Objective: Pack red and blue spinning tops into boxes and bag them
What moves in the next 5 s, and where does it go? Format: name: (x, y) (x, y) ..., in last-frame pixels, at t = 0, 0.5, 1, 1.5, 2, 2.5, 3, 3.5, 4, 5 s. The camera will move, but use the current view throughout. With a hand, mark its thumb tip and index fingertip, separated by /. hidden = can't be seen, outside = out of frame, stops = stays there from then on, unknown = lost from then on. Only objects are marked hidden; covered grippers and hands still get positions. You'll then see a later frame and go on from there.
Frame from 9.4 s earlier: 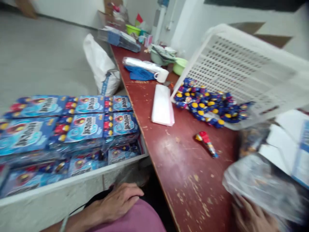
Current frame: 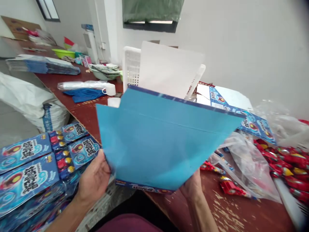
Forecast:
blue and white cardboard display box: (162, 135) (168, 148) (155, 132) (155, 137) (154, 140) (151, 143) (149, 144) (147, 150) (149, 154) (148, 145)
red spinning top: (209, 166) (209, 166) (209, 166) (209, 166) (209, 166) (209, 166) (209, 166) (209, 166) (209, 166) (212, 150)
left hand: (106, 150)/(108, 151) (117, 155)/(132, 139) (130, 145)/(136, 137) (131, 144)/(134, 135) (139, 133)/(140, 122) (140, 132)/(142, 125) (145, 127)/(146, 117) (143, 132)/(149, 131) (130, 148)/(133, 143) (150, 169)/(155, 155)

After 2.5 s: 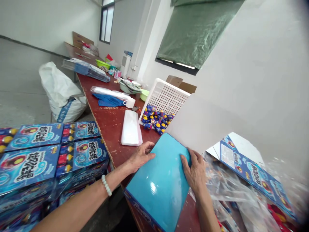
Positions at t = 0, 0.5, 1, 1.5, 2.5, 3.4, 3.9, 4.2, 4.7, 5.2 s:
blue and white cardboard display box: (167, 171) (162, 170) (158, 176) (158, 181) (160, 171) (158, 170) (155, 168) (156, 170) (161, 168) (158, 169)
red spinning top: (212, 217) (212, 217) (212, 217) (212, 217) (224, 200) (162, 149) (156, 151) (152, 148) (156, 150) (156, 150)
red spinning top: outside outside outside outside outside outside outside outside outside (208, 207)
left hand: (158, 155)/(157, 147) (159, 150)/(161, 141) (156, 154)/(160, 155) (138, 167)/(141, 161) (152, 199)/(160, 183) (155, 201)/(161, 181) (153, 202)/(161, 181) (153, 201)/(159, 182) (157, 196)/(162, 187) (181, 222)/(183, 199)
right hand: (183, 155)/(188, 148) (180, 159)/(181, 167) (176, 167)/(173, 168) (149, 177)/(152, 163) (217, 201)/(222, 190) (162, 151)/(166, 141) (154, 152)/(156, 142) (147, 152)/(150, 140) outside (217, 219)/(208, 193)

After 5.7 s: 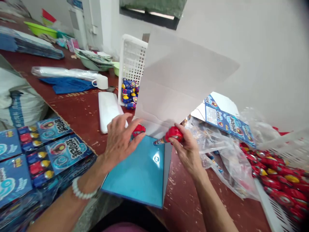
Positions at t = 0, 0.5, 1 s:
red spinning top: (173, 135) (157, 134) (151, 136)
left hand: (145, 135)/(142, 122) (140, 130)/(144, 125) (136, 134)/(143, 123)
right hand: (169, 139)/(173, 125) (157, 137)/(157, 126) (152, 141)/(150, 130)

